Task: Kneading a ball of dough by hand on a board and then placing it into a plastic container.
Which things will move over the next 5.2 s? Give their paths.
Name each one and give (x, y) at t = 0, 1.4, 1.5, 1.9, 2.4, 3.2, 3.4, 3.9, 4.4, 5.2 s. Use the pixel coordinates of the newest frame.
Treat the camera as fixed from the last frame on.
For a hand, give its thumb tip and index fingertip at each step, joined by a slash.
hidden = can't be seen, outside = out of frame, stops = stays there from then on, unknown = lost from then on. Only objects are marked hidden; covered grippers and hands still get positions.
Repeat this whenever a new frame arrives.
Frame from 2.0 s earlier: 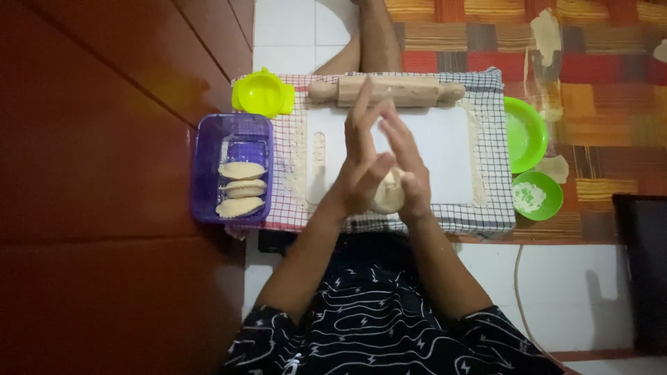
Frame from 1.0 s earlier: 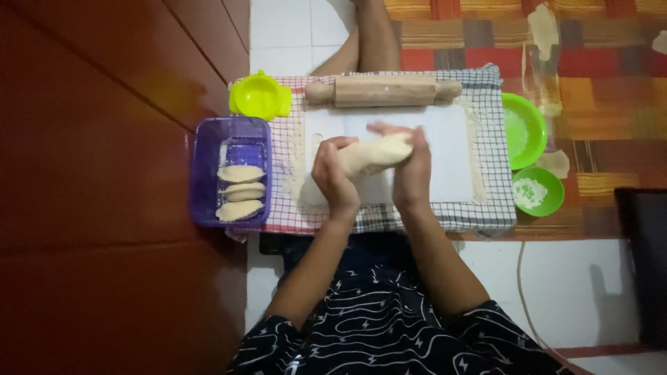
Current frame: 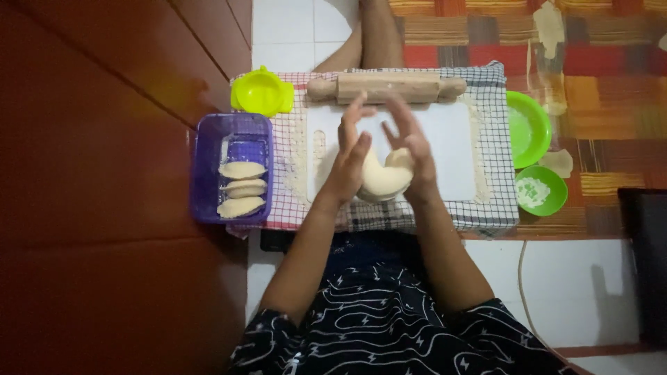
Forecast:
large ball of dough: (385, 178) (405, 154) (404, 157) (399, 160) (400, 155) (404, 151) (403, 154) (395, 157) (370, 140) (375, 172)
left hand: (369, 131)/(367, 97) (424, 168)/(409, 127) (382, 162)/(406, 127) (374, 135)/(403, 132) (395, 136)/(401, 126) (416, 153)/(404, 121) (406, 148)/(404, 124) (397, 162)/(373, 125) (361, 157)/(342, 131) (361, 149)/(373, 156)
right hand: (411, 137)/(393, 96) (434, 128)/(421, 152) (438, 128)/(422, 151) (437, 130)/(424, 150) (431, 129)/(420, 145) (427, 128)/(416, 148) (431, 130)/(417, 148) (445, 129)/(419, 144) (414, 134)/(405, 110) (411, 142)/(386, 161)

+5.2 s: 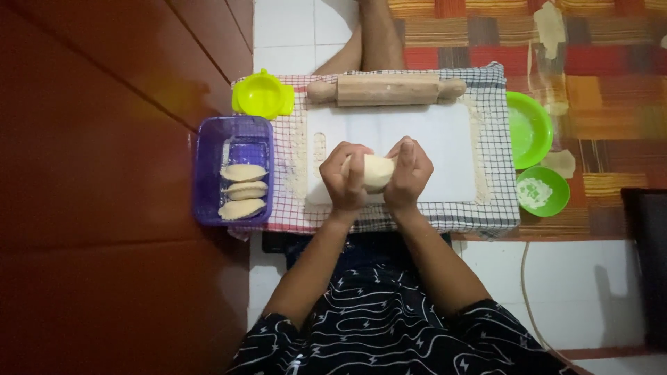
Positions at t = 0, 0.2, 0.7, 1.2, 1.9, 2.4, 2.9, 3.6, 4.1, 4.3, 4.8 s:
large ball of dough: (375, 172) (381, 177) (380, 179) (376, 172) (402, 158) (399, 155) (373, 153) (380, 167) (383, 173) stops
left hand: (361, 149)/(372, 156) (364, 151)/(376, 166) (357, 154)/(359, 93) (369, 122)/(335, 82) (413, 181)/(397, 128) (372, 163)/(373, 130) (343, 145)/(355, 139) (391, 160)/(379, 150) (388, 156)/(380, 164) (382, 156)/(375, 165) (370, 149)/(375, 167)
right hand: (411, 141)/(386, 161) (413, 140)/(389, 167) (394, 167)/(374, 107) (383, 165)/(365, 149) (399, 179)/(405, 135) (459, 140)/(417, 135) (410, 136)/(416, 101) (416, 137)/(392, 155) (417, 137)/(399, 160) (413, 137)/(392, 142) (417, 142)/(393, 165)

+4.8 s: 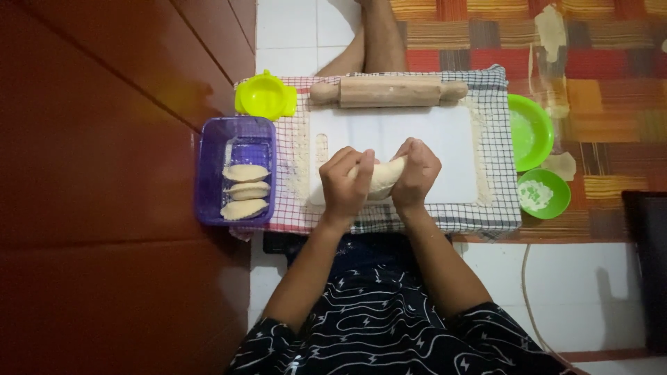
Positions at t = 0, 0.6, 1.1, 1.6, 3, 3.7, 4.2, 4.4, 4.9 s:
large ball of dough: (381, 177) (386, 182) (378, 180) (408, 151) (379, 165) (384, 178) (371, 176) (375, 178) (396, 136)
left hand: (371, 149)/(376, 167) (386, 157)/(391, 105) (392, 133)/(370, 95) (371, 136)/(378, 121) (355, 136)/(370, 156) (370, 147)/(377, 134) (361, 114)/(341, 84) (364, 119)/(353, 100) (391, 153)/(368, 122)
right hand: (418, 142)/(394, 165) (408, 147)/(363, 121) (396, 150)/(369, 153) (459, 127)/(423, 125) (413, 130)/(390, 149) (402, 158)/(388, 98) (381, 171)/(356, 151) (397, 153)/(366, 161) (454, 130)/(415, 108)

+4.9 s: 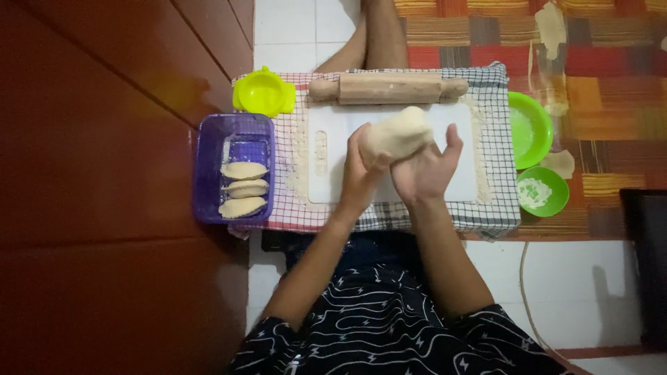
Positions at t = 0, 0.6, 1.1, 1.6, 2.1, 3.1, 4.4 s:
large ball of dough: (396, 136) (389, 159) (388, 174) (396, 178) (386, 183) (384, 184) (389, 173)
left hand: (391, 154)/(368, 122) (401, 177)/(372, 134) (385, 161)/(379, 164) (393, 186)/(385, 177) (371, 168)/(381, 169) (361, 161)/(374, 172) (378, 110)/(367, 98)
right hand: (454, 130)/(414, 109) (445, 125)/(399, 139) (443, 140)/(402, 161) (454, 154)/(415, 135) (450, 156)/(401, 169) (453, 161)/(420, 160) (423, 142)/(381, 151)

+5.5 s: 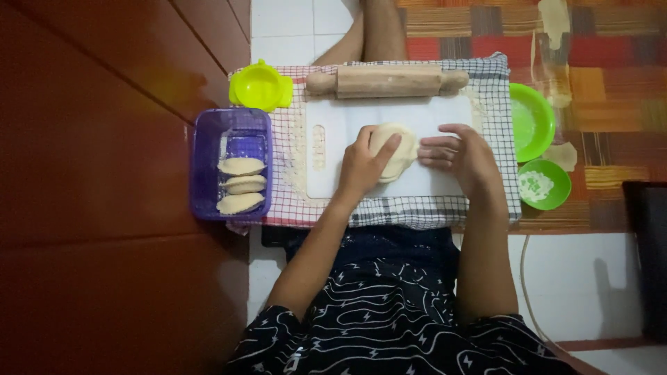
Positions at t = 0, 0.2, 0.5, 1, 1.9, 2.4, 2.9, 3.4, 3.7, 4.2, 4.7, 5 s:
left hand: (401, 136)/(383, 133) (407, 137)/(387, 134) (412, 141)/(387, 123) (408, 136)/(409, 118) (402, 142)/(404, 124) (397, 133)/(398, 135) (395, 133)/(397, 130) (393, 137)/(402, 120) (396, 137)/(403, 121) (390, 135)/(402, 122) (382, 129)/(396, 120) (392, 133)/(394, 119)
right hand: (462, 126)/(440, 128) (489, 120)/(486, 112) (486, 122)/(490, 115) (472, 112)/(464, 101) (434, 138)/(437, 121) (444, 134)/(448, 125) (415, 143)/(423, 124) (402, 160)/(396, 131) (428, 145)/(439, 112) (415, 133)/(432, 113) (396, 138)/(421, 106) (463, 129)/(465, 94)

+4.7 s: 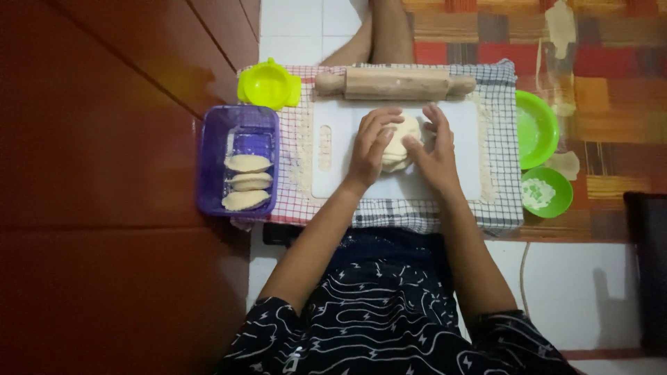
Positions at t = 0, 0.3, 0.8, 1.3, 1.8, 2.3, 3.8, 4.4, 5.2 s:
left hand: (391, 129)/(405, 120) (401, 133)/(403, 119) (416, 145)/(415, 135) (415, 140)/(411, 140) (409, 135)/(402, 138) (404, 140)/(394, 115) (392, 122)/(395, 127) (395, 117)/(393, 118) (391, 117)/(393, 120)
right hand: (404, 139)/(430, 107) (473, 131)/(475, 96) (455, 144)/(476, 95) (434, 154)/(469, 104) (454, 125)/(474, 87) (461, 113)/(469, 89) (428, 118)/(423, 122) (418, 123)/(420, 126) (416, 124)/(412, 122)

